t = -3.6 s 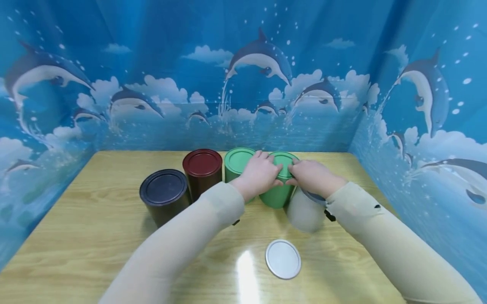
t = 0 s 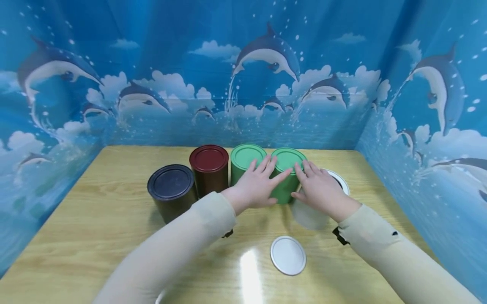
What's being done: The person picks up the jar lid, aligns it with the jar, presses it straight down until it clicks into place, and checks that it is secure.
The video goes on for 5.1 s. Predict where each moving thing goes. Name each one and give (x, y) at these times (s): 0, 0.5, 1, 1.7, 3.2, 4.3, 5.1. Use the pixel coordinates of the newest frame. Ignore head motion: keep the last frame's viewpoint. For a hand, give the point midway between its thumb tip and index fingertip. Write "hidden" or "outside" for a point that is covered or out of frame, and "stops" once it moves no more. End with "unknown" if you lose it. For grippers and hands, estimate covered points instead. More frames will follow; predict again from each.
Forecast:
round white jar lid: (288, 255) (288, 255) (288, 255) (288, 255) (289, 256) (288, 249) (285, 238)
left hand: (285, 187) (279, 200) unknown
right hand: (294, 180) (294, 189) (291, 204) (284, 226) (290, 260) (290, 252) (286, 242)

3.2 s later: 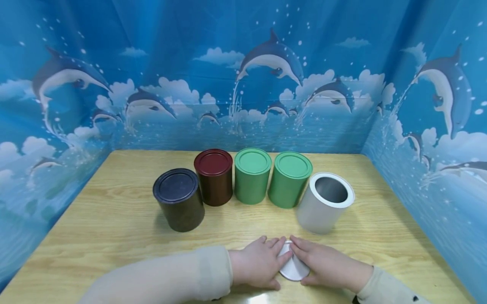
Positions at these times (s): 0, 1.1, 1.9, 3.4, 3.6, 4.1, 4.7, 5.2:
round white jar lid: (293, 261) (293, 253) (290, 242) (304, 212) (307, 209) (316, 201) (322, 196) (325, 191)
left hand: (287, 271) (288, 259) (286, 246) (299, 219) (302, 215) (313, 205) (319, 202) (321, 199)
right hand: (295, 265) (294, 256) (291, 246) (305, 219) (308, 215) (316, 207) (323, 203) (327, 199)

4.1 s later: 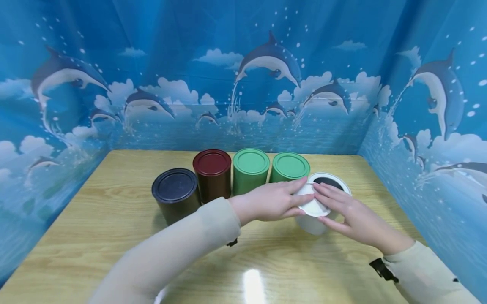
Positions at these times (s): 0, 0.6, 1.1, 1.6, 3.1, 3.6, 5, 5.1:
round white jar lid: (314, 200) (320, 195) (323, 191) (324, 189) stops
left hand: (310, 205) (316, 201) (319, 198) (321, 197) (326, 203) (332, 189) stops
right hand: (314, 206) (320, 202) (324, 198) (327, 198) (332, 194) stops

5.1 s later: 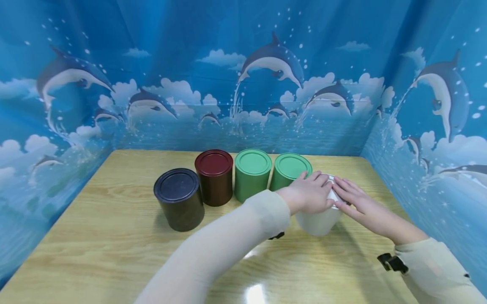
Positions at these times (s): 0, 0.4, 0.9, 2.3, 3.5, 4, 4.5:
left hand: (336, 193) (336, 193) (336, 192) (330, 200) (327, 200) (325, 208) (323, 216)
right hand: (333, 194) (331, 193) (331, 193) (327, 197) (328, 200) (332, 201) (334, 209)

